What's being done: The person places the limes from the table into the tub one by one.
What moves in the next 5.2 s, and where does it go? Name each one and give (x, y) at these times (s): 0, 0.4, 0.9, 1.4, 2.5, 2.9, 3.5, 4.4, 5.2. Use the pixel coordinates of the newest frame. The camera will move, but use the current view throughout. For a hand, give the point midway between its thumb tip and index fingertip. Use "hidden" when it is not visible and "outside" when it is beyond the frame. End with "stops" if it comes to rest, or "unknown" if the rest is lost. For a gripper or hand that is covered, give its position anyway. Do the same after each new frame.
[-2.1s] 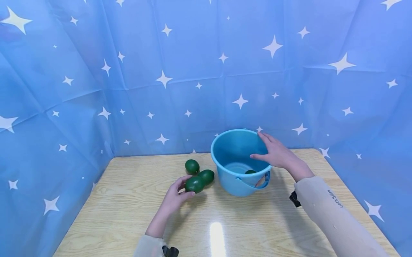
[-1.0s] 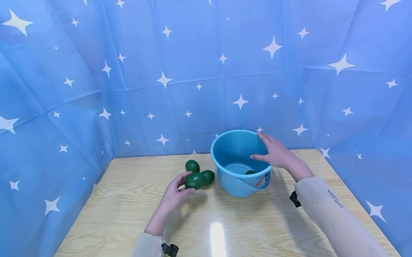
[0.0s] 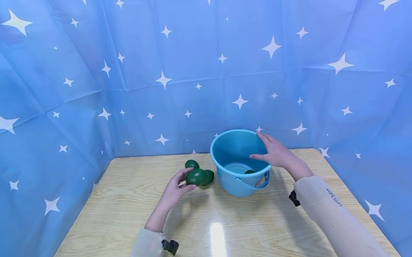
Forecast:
green lime: (196, 177) (197, 177) (197, 176) (198, 175) (199, 173) (200, 172) (200, 170) hidden (203, 166)

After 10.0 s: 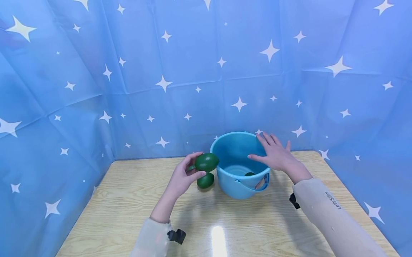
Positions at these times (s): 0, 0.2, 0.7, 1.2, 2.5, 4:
green lime: (207, 163) (207, 162) (208, 160) (209, 159) (214, 152) (219, 147)
left hand: (209, 162) (209, 162) (211, 160) (212, 158) (216, 153) (222, 147)

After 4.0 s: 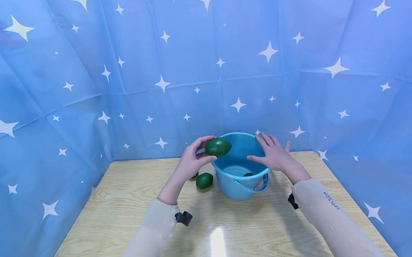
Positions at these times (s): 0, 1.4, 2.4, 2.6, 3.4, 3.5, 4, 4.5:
green lime: (218, 147) (222, 147) (225, 147) (225, 147) (228, 147) stops
left hand: (221, 147) (226, 146) (228, 146) (229, 146) (231, 146) stops

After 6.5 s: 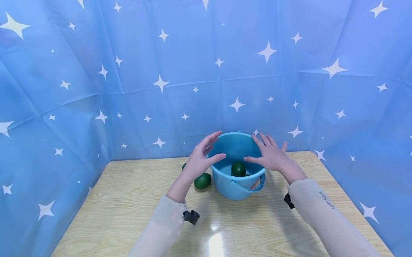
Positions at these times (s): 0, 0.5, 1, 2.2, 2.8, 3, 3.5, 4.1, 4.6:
left hand: (228, 143) (223, 144) (219, 146) (209, 153) (207, 157) (206, 159) (206, 161) (207, 164) (207, 167)

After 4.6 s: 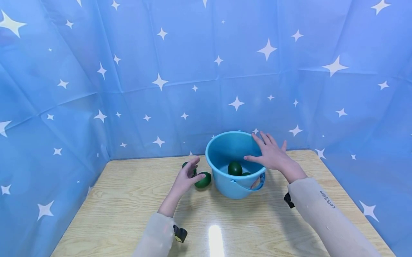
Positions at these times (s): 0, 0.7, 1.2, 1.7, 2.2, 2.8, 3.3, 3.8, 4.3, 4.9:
left hand: (206, 166) (207, 170) (208, 172) (208, 173) (208, 175) (208, 176) stops

